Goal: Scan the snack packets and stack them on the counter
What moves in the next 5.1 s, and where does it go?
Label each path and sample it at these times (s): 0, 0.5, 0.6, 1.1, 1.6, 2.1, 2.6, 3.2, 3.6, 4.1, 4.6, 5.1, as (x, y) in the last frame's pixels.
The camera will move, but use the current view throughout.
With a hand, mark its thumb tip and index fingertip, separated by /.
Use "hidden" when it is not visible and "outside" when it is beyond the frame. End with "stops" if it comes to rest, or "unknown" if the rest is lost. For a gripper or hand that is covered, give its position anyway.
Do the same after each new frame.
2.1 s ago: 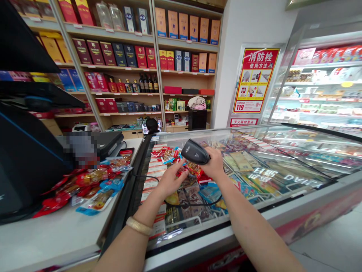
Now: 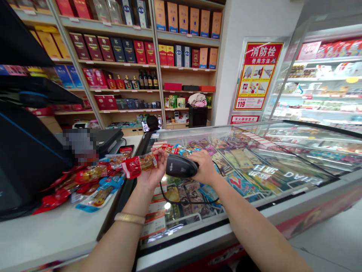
black barcode scanner: (182, 166) (183, 167) (183, 167) (183, 166) (186, 163) (187, 162) (190, 155) (192, 153) (189, 156) stops
long red snack packet: (141, 163) (149, 161) (149, 161) (148, 161) (139, 143) (96, 164) stops
blue-edged snack packet: hidden (178, 182) (178, 182) (178, 182) (178, 182) (178, 182) (178, 182) (173, 165) (162, 153) (168, 149) stops
left hand: (154, 155)/(152, 148) (157, 156)/(160, 145) (157, 156)/(160, 145) (154, 156)/(158, 146) (137, 151)/(132, 147) (115, 158)/(86, 156) (172, 161)/(169, 154) (172, 167)/(166, 162) (160, 157)/(158, 149) (170, 158)/(167, 145) stops
right hand: (187, 171)/(184, 164) (188, 172)/(183, 164) (188, 171)/(184, 164) (189, 171)/(186, 164) (189, 169)/(186, 162) (188, 168)/(186, 160) (191, 163)/(192, 155) (194, 161)/(194, 154) (189, 164)/(190, 156) (186, 167)/(187, 159) (188, 166)/(189, 161) (188, 166)/(191, 161)

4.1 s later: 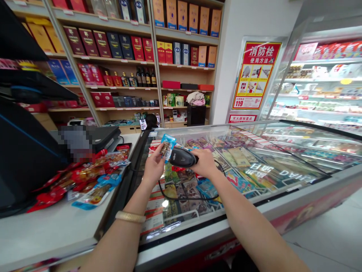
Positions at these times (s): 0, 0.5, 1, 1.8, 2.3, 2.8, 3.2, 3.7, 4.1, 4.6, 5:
black barcode scanner: (183, 157) (185, 157) (186, 156) (187, 156) (190, 151) (193, 147) (192, 147) (191, 149) (185, 155) stops
blue-edged snack packet: (166, 147) (168, 147) (168, 146) (128, 154) (101, 160) stops
blue-edged snack packet: hidden hidden hidden hidden (179, 154) (179, 154) (180, 155) (168, 155) (154, 145) (164, 143) (165, 144)
right hand: (184, 165)/(185, 157) (186, 164)/(187, 159) (186, 164)/(189, 159) (189, 164)/(189, 159) (193, 159)/(193, 155) (195, 154)/(196, 150) (195, 155)/(195, 150) (193, 156)/(194, 152) (187, 163)/(187, 156) stops

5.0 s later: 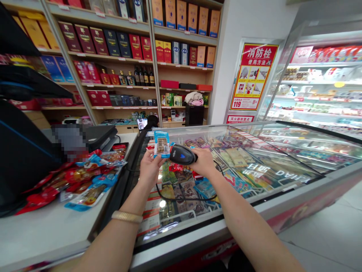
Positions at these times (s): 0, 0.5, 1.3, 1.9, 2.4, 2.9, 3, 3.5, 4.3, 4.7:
black barcode scanner: (183, 155) (184, 156) (187, 153) (189, 147) (190, 146) (186, 151) (186, 152) (184, 155) stops
blue-edged snack packet: (162, 144) (125, 142) (99, 159) stops
red snack packet: hidden hidden hidden (181, 160) (177, 159) (163, 152) (160, 151) (157, 151) (157, 151) (147, 146)
left hand: (164, 154)/(156, 153) (130, 149)/(121, 149) (108, 152)/(87, 157) (182, 174)/(186, 158) (175, 162)/(177, 161) unknown
right hand: (185, 162)/(185, 156) (185, 162)/(186, 158) (188, 159)/(188, 155) (191, 154)/(192, 150) (191, 154)/(192, 149) (188, 158)/(188, 152) (188, 159)/(187, 153) (186, 162)/(187, 157) stops

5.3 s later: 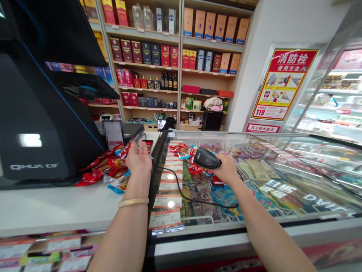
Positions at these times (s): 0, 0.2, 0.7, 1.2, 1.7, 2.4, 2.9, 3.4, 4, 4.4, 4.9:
black barcode scanner: (207, 159) (207, 159) (209, 155) (209, 153) (210, 152) (204, 158) (204, 159) (204, 157) (206, 158) (208, 158) (214, 150)
red snack packet: (195, 169) (195, 169) (195, 169) (196, 167) (182, 152) (180, 149) (180, 149) (180, 149) (134, 139) (122, 151) (122, 151)
left hand: (131, 145)/(131, 141) (127, 149)/(133, 141) (155, 144)/(157, 142) (190, 172)/(191, 171) (175, 151)/(173, 151) (171, 150)/(167, 151) (171, 149)/(168, 151) (169, 149)/(168, 150) (129, 146)/(132, 138) (138, 143)/(138, 138) (198, 169)/(202, 166)
right hand: (209, 166)/(209, 162) (209, 166)/(209, 161) (210, 162)/(211, 158) (210, 161)/(212, 157) (211, 160)/(212, 156) (205, 166)/(206, 161) (206, 166)/(206, 161) (205, 166)/(206, 159) (205, 166)/(207, 161) (207, 165)/(209, 160) (214, 157)/(215, 154)

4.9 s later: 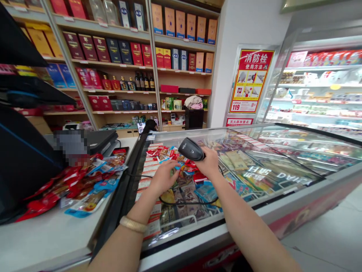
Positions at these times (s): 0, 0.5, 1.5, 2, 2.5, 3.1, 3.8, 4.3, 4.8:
black barcode scanner: (192, 150) (191, 149) (188, 154) (183, 159) (183, 160) (184, 159) (184, 160) (189, 154) (191, 150)
red snack packet: (184, 167) (185, 166) (157, 151) (153, 154) (155, 154) (152, 153) (94, 162) (86, 164) (86, 164)
left hand: (178, 171)/(182, 167) (183, 176)/(185, 169) (159, 160)/(153, 154) (162, 156)/(158, 155) (155, 155)/(159, 155) (152, 155)/(152, 153) (98, 156)/(97, 153) (129, 152)/(130, 149) (180, 175)/(184, 168)
right hand: (193, 157)/(194, 154) (194, 157)/(194, 153) (190, 161)/(190, 156) (186, 166)/(185, 161) (185, 167)/(185, 161) (187, 166)/(186, 160) (187, 166)/(186, 161) (190, 161)/(191, 156) (193, 157)/(194, 154)

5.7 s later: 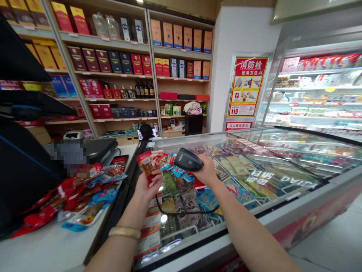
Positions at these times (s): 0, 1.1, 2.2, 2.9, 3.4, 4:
black barcode scanner: (189, 160) (181, 169) (187, 162) (186, 162) (186, 162) (183, 167)
small red snack packet: (148, 166) (152, 168) (117, 174) stops
blue-edged snack packet: hidden hidden (165, 166) (166, 166) (159, 161) (162, 160)
left hand: (156, 168)/(154, 162) (160, 165)/(156, 167) (134, 169)/(135, 162) (161, 168)/(161, 165) (154, 168)/(150, 167) (157, 166)/(157, 163)
right hand: (189, 169)/(190, 164) (181, 178)/(185, 175) (188, 171)/(186, 165) (189, 171)/(187, 165) (188, 171)/(187, 166) (186, 174)/(186, 170)

